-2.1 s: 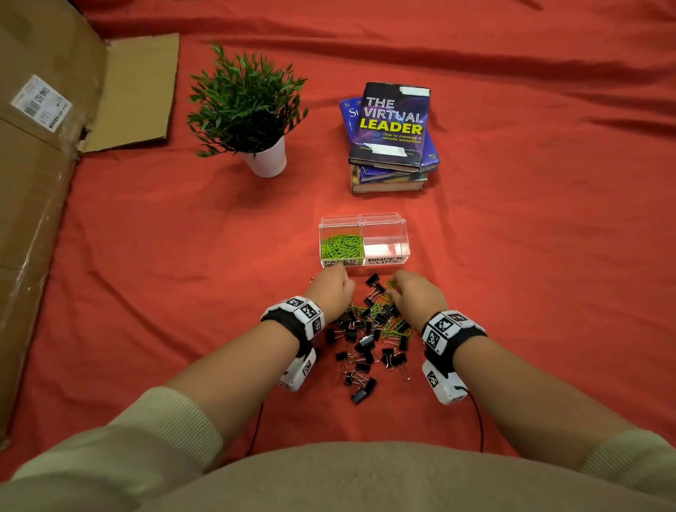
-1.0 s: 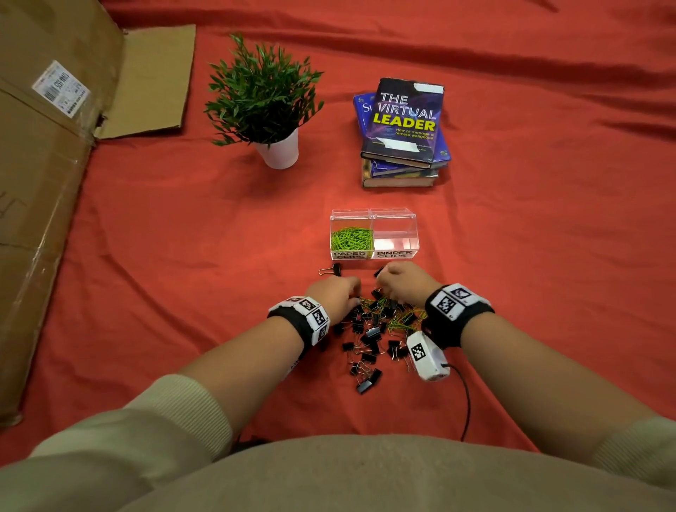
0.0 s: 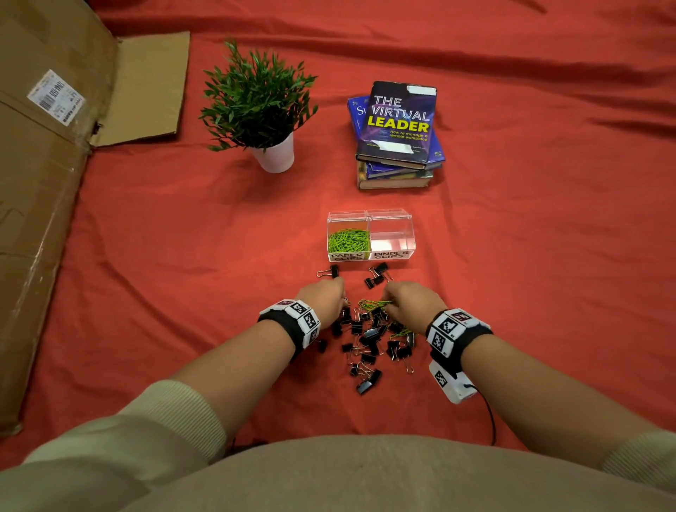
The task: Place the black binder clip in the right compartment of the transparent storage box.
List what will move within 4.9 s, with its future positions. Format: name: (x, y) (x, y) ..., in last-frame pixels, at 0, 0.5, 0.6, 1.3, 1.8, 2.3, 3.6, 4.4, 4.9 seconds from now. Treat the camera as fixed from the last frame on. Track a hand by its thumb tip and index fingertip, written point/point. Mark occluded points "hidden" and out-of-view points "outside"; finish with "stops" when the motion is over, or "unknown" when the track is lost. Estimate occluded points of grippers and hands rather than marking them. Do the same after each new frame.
bunch of green paper clips: (374, 306) (374, 307) (396, 302) (398, 283) (357, 230) hidden hidden hidden hidden
left hand: (345, 297)/(340, 293) (350, 281)/(356, 280) (352, 281)/(365, 282) (369, 302)/(364, 293) (363, 302)/(363, 293) (352, 243)/(349, 243) (328, 291)/(336, 288) (367, 309)/(367, 304) (359, 297)/(355, 298)
right hand: (389, 304)/(387, 297) (386, 308)/(389, 310) (390, 307)/(391, 308) (400, 285)/(397, 281) (361, 230)/(355, 231) (389, 246)/(384, 251) (388, 280)/(381, 278) (392, 314)/(387, 312) (412, 284)/(409, 284)

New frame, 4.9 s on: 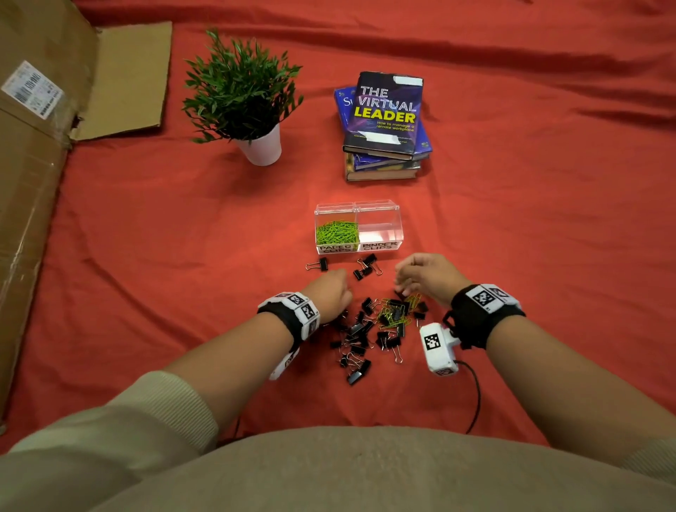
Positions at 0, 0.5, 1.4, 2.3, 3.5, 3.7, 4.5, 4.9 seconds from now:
left hand: (348, 289)/(345, 290) (369, 283)/(373, 291) (391, 305)/(391, 291) (376, 301)/(371, 294) (378, 301)/(373, 303) (377, 306)/(369, 301) (387, 306)/(385, 306) (378, 316)/(381, 308)
right hand: (400, 275)/(397, 274) (386, 314)/(394, 317) (421, 303)/(414, 299) (418, 301)/(413, 292) (412, 297)/(410, 296) (424, 296)/(414, 297) (407, 310)/(418, 304) (407, 319)/(411, 325)

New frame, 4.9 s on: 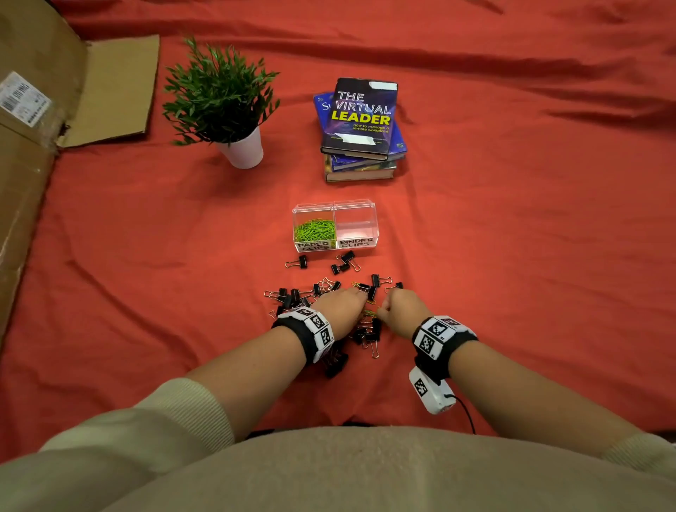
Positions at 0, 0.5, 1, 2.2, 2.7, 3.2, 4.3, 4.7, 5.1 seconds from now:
left hand: (356, 311)/(359, 303) (352, 303)/(349, 298) (347, 290)/(349, 288) (349, 288)/(347, 289) (347, 290)/(347, 300) (353, 311)/(351, 306) (371, 271)/(361, 282) (370, 279)/(359, 271) (345, 266)/(342, 276)
right hand: (383, 312)/(387, 318) (393, 310)/(381, 307) (383, 319)/(384, 317) (377, 292)/(380, 293) (373, 301)/(377, 305) (384, 314)/(383, 314) (391, 308)/(396, 310) (385, 322)/(392, 321) (387, 310)/(388, 310)

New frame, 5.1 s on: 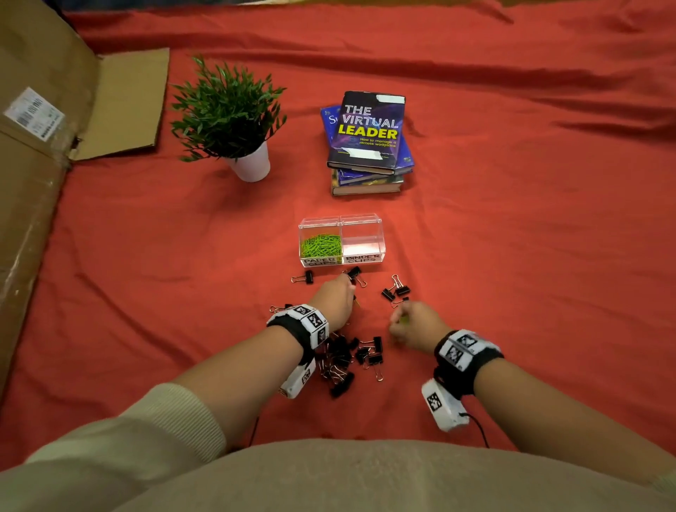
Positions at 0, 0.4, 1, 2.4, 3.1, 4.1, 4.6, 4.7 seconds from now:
black binder clip: hidden hidden hidden hidden hidden (322, 296) (358, 238) (360, 233)
black binder clip: hidden hidden hidden hidden hidden (382, 298) (379, 288) (381, 272)
bunch of green paper clips: (404, 314) (379, 308) (350, 271) hidden hidden hidden hidden hidden
left hand: (351, 284)/(348, 292) (342, 273)/(341, 287) (323, 289)/(323, 296) (299, 324)/(311, 300) (304, 312)/(310, 310) (325, 299)/(323, 292) (360, 241)/(362, 237) (360, 236)/(364, 232)
right hand: (394, 328)/(394, 328) (374, 293)/(368, 297) (351, 272)/(358, 282) (345, 355)/(335, 336) (358, 248)/(355, 241) (384, 304)/(382, 293) (380, 296)/(378, 292) (383, 282)/(381, 275)

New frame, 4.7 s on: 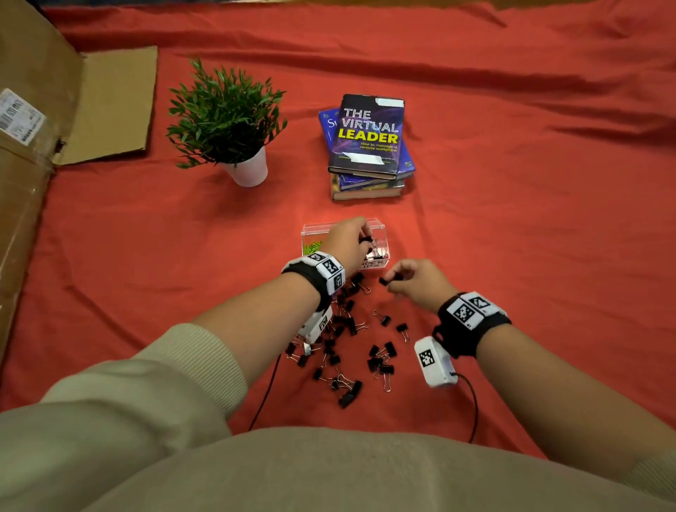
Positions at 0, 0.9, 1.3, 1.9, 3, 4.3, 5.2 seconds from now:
black binder clip: (311, 283) (311, 283) (311, 283) (313, 289) (366, 242) hidden hidden
left hand: (365, 244)/(369, 239) (337, 326)/(341, 315) (323, 312)/(329, 303) (317, 293)/(311, 278) (365, 251)/(367, 237) (343, 325)/(350, 305) (339, 327)/(346, 323)
right hand: (389, 290)/(387, 283) (384, 324)/(378, 316) (354, 336)/(345, 319) (363, 329)/(361, 325) (368, 319)/(369, 307) (372, 338)/(363, 315) (370, 255)/(373, 245)

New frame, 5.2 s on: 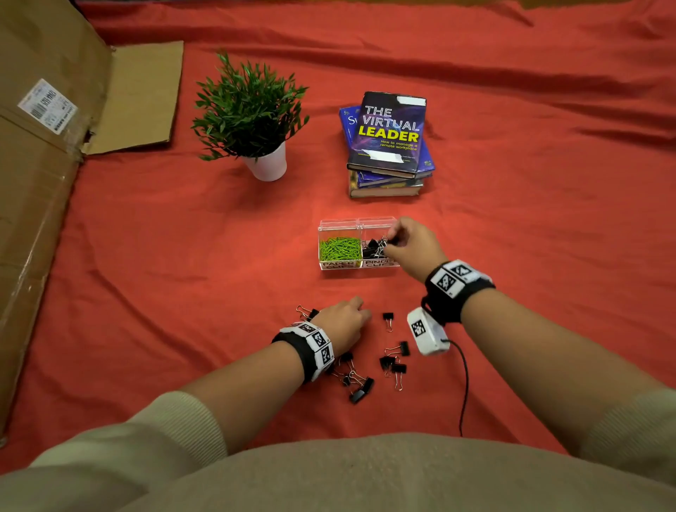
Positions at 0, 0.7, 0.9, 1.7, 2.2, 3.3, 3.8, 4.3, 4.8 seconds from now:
black binder clip: (398, 368) (398, 368) (398, 368) (398, 368) (398, 368) (387, 357) (393, 273) (382, 251) hidden
black binder clip: (388, 317) (388, 313) (394, 315) (420, 343) hidden hidden hidden hidden hidden
black binder clip: hidden hidden hidden hidden (390, 363) (374, 252) hidden hidden hidden
small black binder clip: hidden hidden hidden hidden hidden hidden (409, 349) (409, 349) (385, 358)
left hand: (352, 324)/(359, 319) (381, 248)/(387, 244) (381, 262)/(389, 255) (395, 347)/(393, 333) (383, 367)/(393, 351) (374, 259)/(374, 253) (369, 253)/(377, 241) (337, 343)/(352, 327) (328, 330)/(332, 320)
right hand: (387, 253)/(390, 243) (388, 321)/(390, 309) (392, 322)/(392, 313) (418, 354)/(414, 344) (413, 364)/(408, 350) (393, 357)/(392, 345) (395, 283)/(401, 277) (385, 259)/(384, 257) (385, 364)/(376, 354)

